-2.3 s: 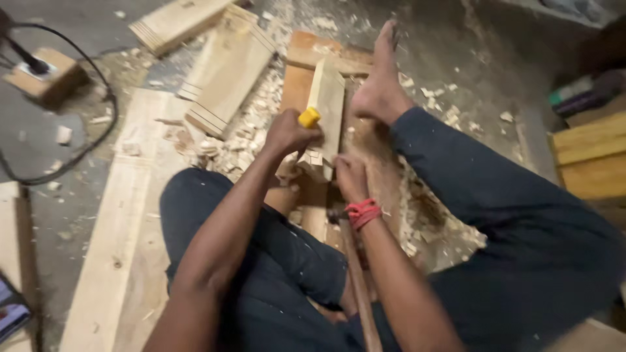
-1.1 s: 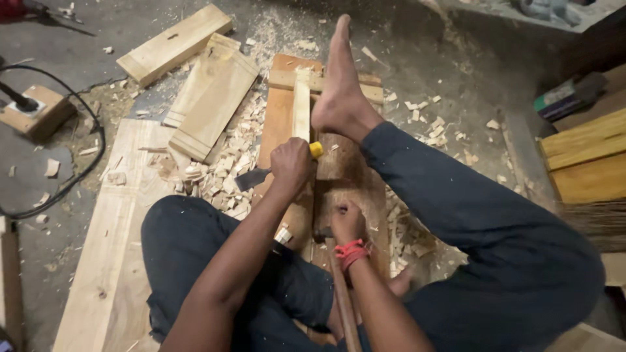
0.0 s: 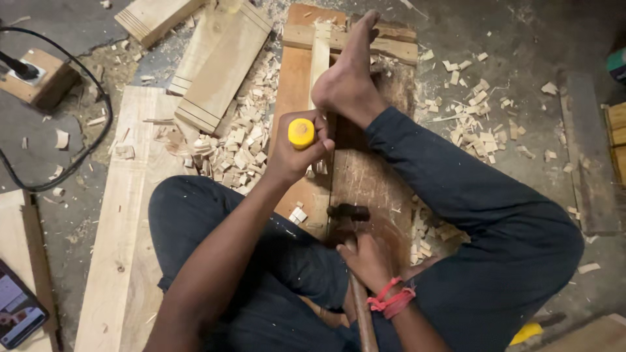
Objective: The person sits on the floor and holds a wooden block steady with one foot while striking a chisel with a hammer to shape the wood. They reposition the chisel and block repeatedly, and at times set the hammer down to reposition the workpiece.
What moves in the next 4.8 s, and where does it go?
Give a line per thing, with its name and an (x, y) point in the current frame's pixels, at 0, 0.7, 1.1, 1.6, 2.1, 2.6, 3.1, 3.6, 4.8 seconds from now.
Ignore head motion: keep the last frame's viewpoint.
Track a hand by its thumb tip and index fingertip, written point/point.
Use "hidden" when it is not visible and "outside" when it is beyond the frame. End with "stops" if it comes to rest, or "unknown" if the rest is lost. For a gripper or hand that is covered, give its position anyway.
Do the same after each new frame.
yellow-handled chisel: (301, 135) (346, 125) (349, 118) (363, 117) (358, 122) (359, 123) (359, 116) (357, 121) (355, 120)
wooden-handled hammer: (358, 269) (376, 270) (526, 223) (447, 168) (483, 194) (475, 197) (464, 192) (433, 141) (441, 166)
left hand: (331, 144)/(318, 145) (365, 142)/(358, 135) (368, 137)/(367, 129) (378, 141)/(379, 117) (373, 146)/(373, 129) (375, 145)/(377, 125) (372, 140)/(371, 127) (373, 139)/(376, 124) (370, 140)/(369, 130)
right hand: (338, 246)/(355, 244) (351, 234)/(350, 233) (525, 183)/(541, 146) (429, 178)/(432, 165) (448, 197)/(455, 189) (441, 202)/(446, 195) (431, 197)/(436, 190) (415, 136)/(424, 122) (418, 170)/(423, 162)

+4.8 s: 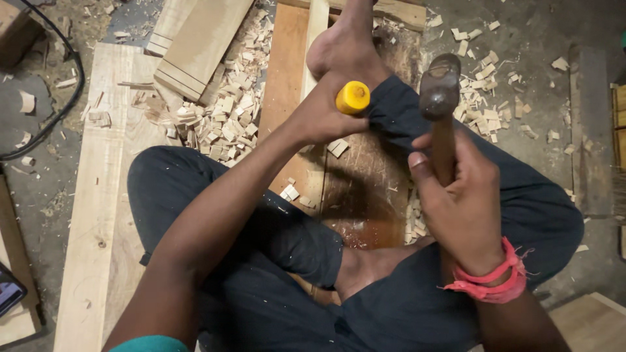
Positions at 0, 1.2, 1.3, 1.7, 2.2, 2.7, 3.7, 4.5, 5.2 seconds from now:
yellow-handled chisel: (351, 99) (290, 97) (296, 102) (298, 103) (291, 89) (290, 95) (311, 104) (307, 100) (314, 105)
wooden-handled hammer: (443, 156) (410, 171) (411, 173) (417, 174) (412, 178) (410, 179) (454, 100) (401, 148) (386, 124)
left hand: (366, 122)/(365, 110) (316, 118)/(311, 110) (318, 124)/(313, 117) (320, 123)/(314, 119) (315, 106)/(314, 105) (315, 115)/(310, 112) (328, 123)/(321, 115) (329, 120)/(318, 115) (334, 125)/(325, 111)
right hand: (417, 159)/(423, 150) (388, 178)/(392, 169) (388, 179)/(393, 170) (391, 180)/(397, 171) (388, 183)/(394, 176) (388, 186)/(393, 177) (411, 101)/(424, 82) (381, 155)/(387, 138) (365, 137)/(366, 112)

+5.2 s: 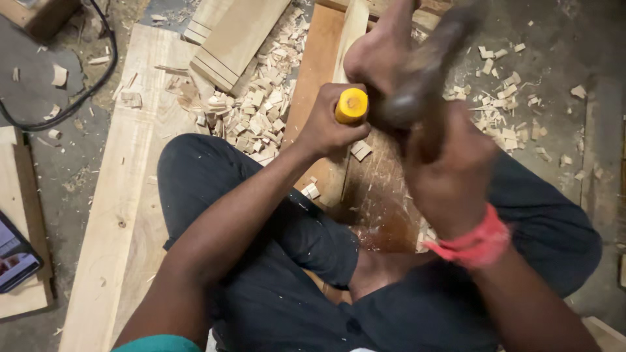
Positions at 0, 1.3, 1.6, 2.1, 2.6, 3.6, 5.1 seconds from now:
yellow-handled chisel: (350, 107) (354, 115) (323, 88) (310, 119) (296, 104) (320, 67) (333, 82)
wooden-handled hammer: (430, 132) (406, 147) (431, 161) (392, 267) (382, 267) (381, 240) (529, 115)
pale wooden block with notched ends: (344, 66) (344, 66) (344, 66) (351, 63) (371, 78) (354, 137) (354, 137)
left hand: (367, 128)/(360, 113) (364, 136)/(355, 125) (351, 103)/(339, 100) (351, 138)/(332, 121) (331, 106)/(343, 93) (343, 79)/(336, 80) (349, 99)/(341, 96)
right hand: (407, 142)/(413, 118) (391, 154)/(400, 134) (412, 171)/(420, 159) (379, 273)/(378, 255) (370, 276)/(367, 256) (375, 245)/(366, 228) (506, 82)/(485, 92)

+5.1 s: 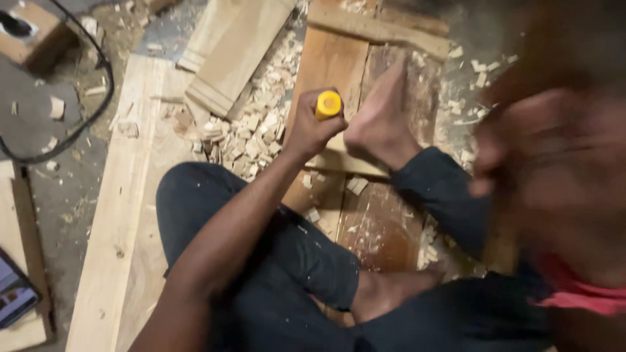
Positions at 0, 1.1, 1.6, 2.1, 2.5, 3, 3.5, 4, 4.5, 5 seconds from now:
yellow-handled chisel: (328, 107) (331, 135) (276, 138) (284, 133) (300, 124) (315, 97) (327, 102) (324, 101) (325, 125) (302, 136)
wooden-handled hammer: (518, 156) (379, 160) (405, 260) (392, 279) (391, 278) (386, 260) (527, 164) (457, 99) (412, 124) (395, 209)
pale wooden block with notched ends: (350, 156) (350, 156) (355, 154) (373, 132) (359, 154) stops
left hand: (344, 122)/(336, 119) (344, 148)/(340, 145) (310, 159)/(312, 131) (325, 138)/(330, 121) (327, 125)/(310, 113) (338, 105)/(329, 108) (346, 113)/(338, 112) (344, 112)/(335, 114) (345, 135)/(338, 135) (334, 144)/(317, 131)
right hand: (494, 125)/(474, 130) (372, 168)/(383, 151) (401, 268)/(393, 269) (384, 299)/(381, 284) (384, 290)/(378, 293) (380, 269)/(375, 268) (550, 127)/(508, 123) (444, 123)/(439, 135) (399, 153)/(393, 144) (392, 225)/(396, 227)

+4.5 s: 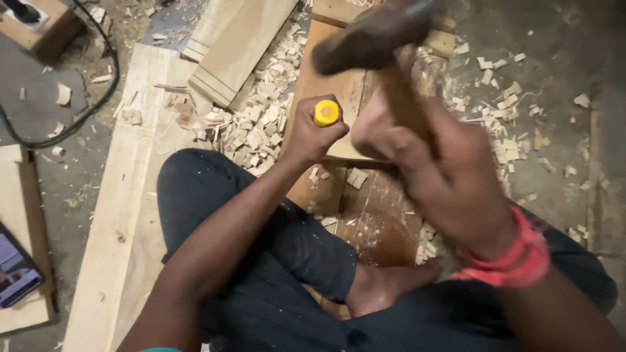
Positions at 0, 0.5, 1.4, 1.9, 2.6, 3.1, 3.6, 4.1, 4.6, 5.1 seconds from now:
yellow-handled chisel: (326, 114) (303, 125) (278, 113) (315, 166) (307, 102) (335, 87) (332, 86) (332, 79) (335, 64) (334, 67)
wooden-handled hammer: (409, 108) (392, 197) (379, 267) hidden hidden hidden hidden hidden hidden hidden
pale wooden block with notched ends: (352, 150) (352, 150) (365, 143) (387, 55) stops
left hand: (346, 125)/(339, 125) (335, 134)/(318, 120) (305, 128)/(315, 124) (340, 181)/(336, 167) (309, 148)/(299, 89) (316, 146)/(308, 112) (316, 144)/(307, 118) (313, 142)/(303, 119) (310, 139)/(300, 119) (310, 138)/(298, 121)
right hand: (395, 135)/(390, 128) (390, 215)/(394, 217) (365, 253)/(367, 264) (359, 207)/(333, 208) (311, 109)/(302, 98) (329, 96)/(338, 78) (330, 93)/(335, 78) (333, 72)/(339, 62) (334, 72)/(336, 69) (332, 61)/(337, 54)

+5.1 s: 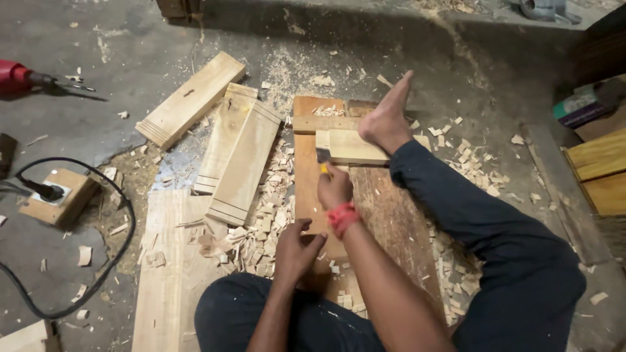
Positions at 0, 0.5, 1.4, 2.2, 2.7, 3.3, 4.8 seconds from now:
yellow-handled chisel: (325, 169) (323, 143) (422, 294) (415, 275) (440, 297) (422, 279) (399, 312)
pale wooden block with notched ends: (364, 148) (364, 148) (364, 149) (312, 218) (308, 181) (342, 196) (334, 185)
left hand: (325, 235)/(309, 222) (320, 234)/(306, 221) (362, 175)/(360, 126) (314, 249)/(336, 197) (334, 199)/(294, 175) (353, 196)/(332, 189) (343, 248)/(330, 225)
right hand: (323, 167)/(324, 159) (322, 143)/(325, 135) (393, 106)/(395, 78) (393, 114)/(399, 87) (429, 281)/(435, 248) (424, 305)/(432, 275) (410, 335)/(398, 304)

